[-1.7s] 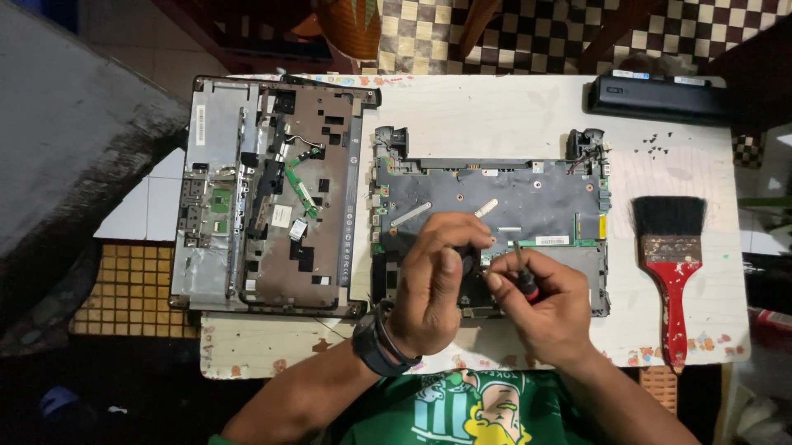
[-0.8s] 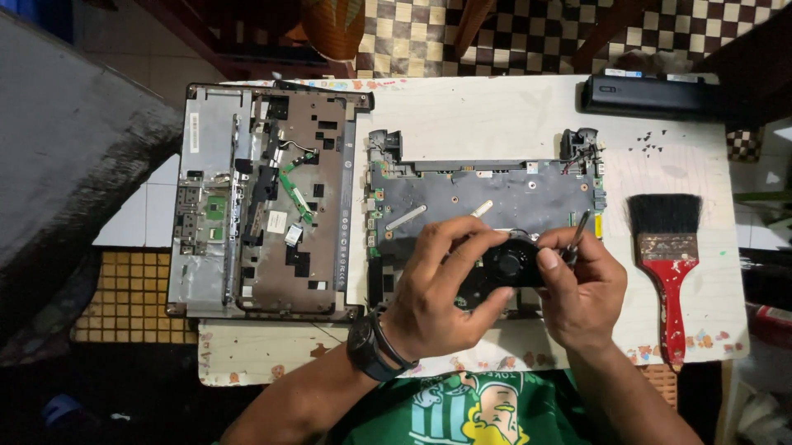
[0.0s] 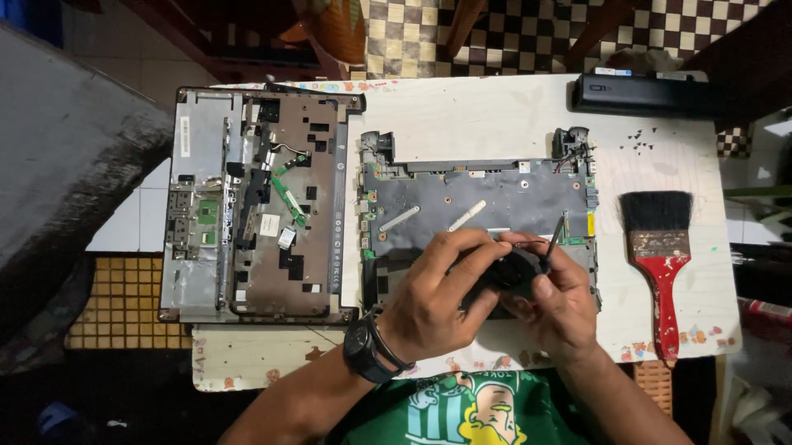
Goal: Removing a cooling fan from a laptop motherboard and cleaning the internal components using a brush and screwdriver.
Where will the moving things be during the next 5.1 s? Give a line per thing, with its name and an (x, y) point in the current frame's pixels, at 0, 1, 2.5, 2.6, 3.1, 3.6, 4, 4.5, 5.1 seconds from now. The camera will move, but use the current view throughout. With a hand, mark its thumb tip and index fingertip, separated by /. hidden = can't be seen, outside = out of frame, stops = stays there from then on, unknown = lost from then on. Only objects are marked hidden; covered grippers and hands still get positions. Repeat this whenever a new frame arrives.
black laptop cooling fan: (510, 271) (510, 275) (529, 269) (530, 269) (529, 257) (529, 258) (527, 258) (513, 262) (499, 254)
red and black screwdriver: (546, 263) (532, 258) (536, 246) (539, 246) (562, 253) (560, 253) (559, 253) (548, 268) (541, 268)
left hand: (497, 276)/(506, 244) (500, 288)/(503, 261) (517, 290)/(506, 247) (518, 289)/(509, 251) (500, 280)/(494, 237) (501, 279)/(495, 244) (496, 275)/(493, 244) (485, 263)/(490, 251) (482, 247)/(477, 236)
right hand: (540, 278)/(514, 242) (547, 268)/(505, 252) (565, 253)/(517, 241) (567, 260)/(521, 241) (554, 281)/(539, 235) (548, 283)/(539, 235) (544, 285)/(539, 239) (522, 286)/(533, 243) (499, 283)/(532, 240)

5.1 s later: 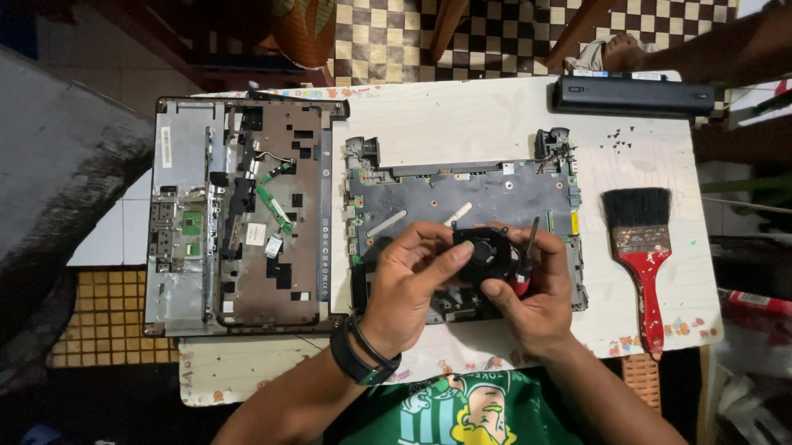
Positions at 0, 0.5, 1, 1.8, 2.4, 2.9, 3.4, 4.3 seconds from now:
black laptop cooling fan: (484, 255) (451, 234) (449, 234) (449, 233) (456, 237) (455, 238) (481, 256) (489, 271)
red and black screwdriver: (525, 267) (515, 300) (509, 301) (507, 300) (542, 296) (556, 271) (518, 272) (523, 262)
left hand: (466, 249)/(461, 237) (438, 251)/(423, 241) (436, 251)/(420, 243) (439, 252)/(424, 244) (449, 255)/(440, 240) (441, 243)/(428, 227) (466, 260)/(454, 249) (478, 282)/(469, 256)
right hand: (485, 284)/(515, 239) (525, 325)/(515, 289) (517, 318)/(504, 290) (514, 314)/(502, 287) (540, 292)/(529, 278) (580, 273)/(572, 243) (502, 274)/(497, 269) (530, 261)/(507, 302)

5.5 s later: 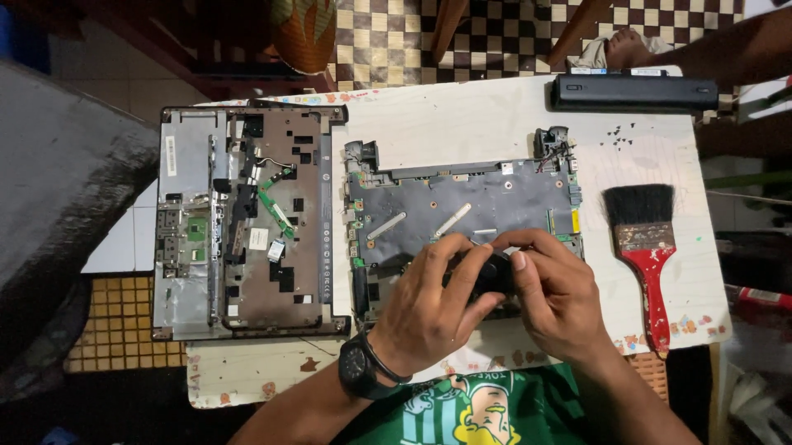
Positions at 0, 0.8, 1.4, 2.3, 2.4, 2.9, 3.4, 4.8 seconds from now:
black laptop cooling fan: (490, 272) (482, 272) (479, 271) (477, 280) (474, 280) (429, 246) (429, 252) (435, 252)
red and black screwdriver: (517, 257) (502, 254) (497, 256) (522, 288) (526, 292) (542, 312) (521, 303) (532, 287)
left hand: (500, 293)/(486, 247) (491, 288)/(470, 249) (484, 290)/(467, 250) (492, 299)/(465, 267) (496, 299)/(455, 267) (430, 251)/(404, 247) (432, 262)/(397, 262) (441, 262)/(416, 270)
right hand: (517, 256)/(501, 282) (516, 260)/(507, 288) (511, 257)/(501, 287) (500, 256)/(477, 266) (511, 244)/(495, 281) (581, 342)/(575, 317) (552, 334)/(548, 308) (553, 306)/(565, 280)

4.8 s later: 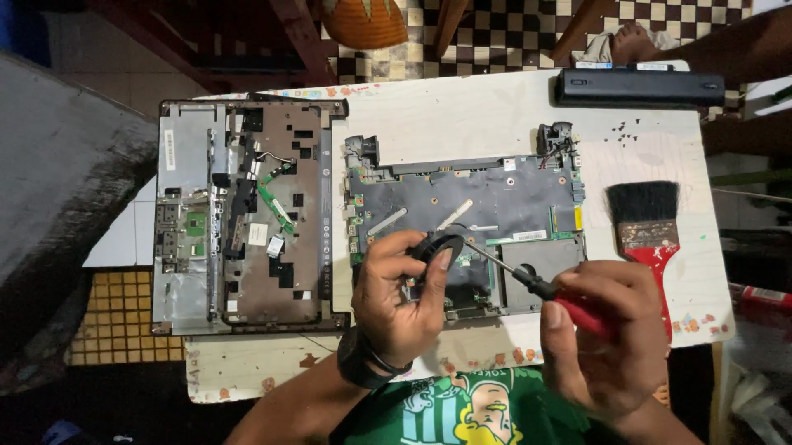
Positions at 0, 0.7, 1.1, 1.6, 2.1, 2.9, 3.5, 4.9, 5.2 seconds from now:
red and black screwdriver: (536, 284) (551, 296) (545, 295) (541, 294) (535, 291) (531, 292) (539, 286) stops
right hand: (557, 304)/(570, 278) (599, 316)/(587, 295) (589, 312)/(579, 294) (578, 314)/(576, 293) (553, 317)/(574, 293) (564, 340)/(542, 298) (566, 316)/(597, 286) (596, 288)/(583, 280) (573, 309)/(590, 288)

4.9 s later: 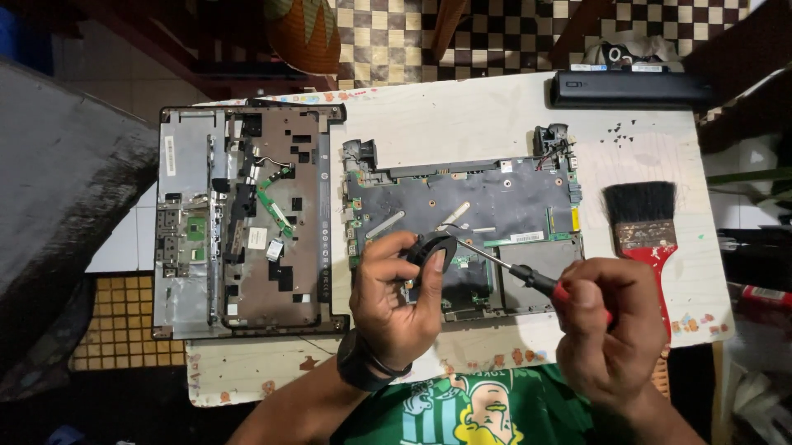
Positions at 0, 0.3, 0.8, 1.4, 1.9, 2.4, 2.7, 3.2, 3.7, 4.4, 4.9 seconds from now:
black laptop cooling fan: (432, 251) (433, 252) (432, 251) (430, 249) (428, 247) (438, 249) (453, 249) (478, 262) (456, 253) (469, 262) (474, 266)
red and black screwdriver: (537, 281) (536, 284) (535, 281) (533, 281) (528, 279) (553, 268) (519, 280) (537, 287) (517, 297) (528, 291) (527, 302)
left hand: (436, 259)/(411, 268) (436, 260)/(412, 269) (436, 259)/(411, 268) (436, 258)/(412, 269) (432, 257)/(408, 266) (429, 257)/(408, 260) (440, 269)/(424, 262) (466, 290)/(445, 218) (441, 250)/(471, 213) (442, 264)/(489, 227) (450, 270)/(493, 240)
right hand: (590, 288)/(578, 280) (566, 310)/(583, 288) (581, 293)/(580, 276) (556, 295)/(588, 275) (548, 296)/(580, 270) (530, 286)/(528, 262) (474, 274)/(485, 265) (499, 263)/(504, 245) (471, 282)/(498, 264) (484, 270)/(495, 274) (488, 276)/(496, 278)

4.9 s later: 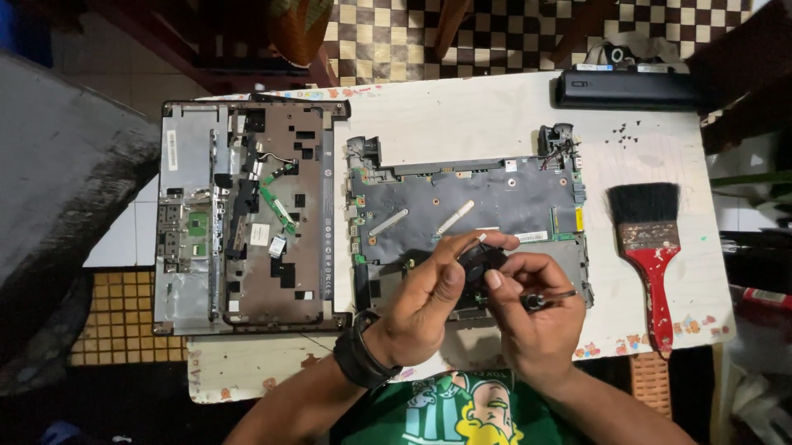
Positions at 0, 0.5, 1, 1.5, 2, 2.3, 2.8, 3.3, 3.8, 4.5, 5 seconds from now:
black laptop cooling fan: (480, 265) (458, 263) (441, 281) (440, 291) (447, 287) (461, 293) (472, 297) (475, 297) (479, 296) (470, 279) (443, 285)
red and black screwdriver: (532, 302) (521, 286) (548, 300) (536, 315) (548, 310) (554, 314) (552, 315) (548, 319) (532, 329) (539, 301) (521, 330)
left hand: (457, 268)/(499, 239) (421, 250)/(479, 242) (458, 276)/(475, 274) (461, 300)/(479, 286) (480, 290)/(477, 279) (487, 296)/(485, 277) (483, 309)/(484, 278) (485, 309)/(488, 280) (486, 303)/(491, 276) (479, 283)/(477, 263) (461, 291)/(458, 266)
right hand: (493, 275)/(501, 277) (495, 285)/(499, 277) (509, 293)/(505, 286) (501, 303)/(492, 296) (517, 300)/(508, 285) (505, 297)/(504, 282) (499, 299)/(505, 285) (497, 300)/(504, 284) (499, 301)/(507, 286) (515, 286)/(511, 278) (525, 348)/(508, 306)

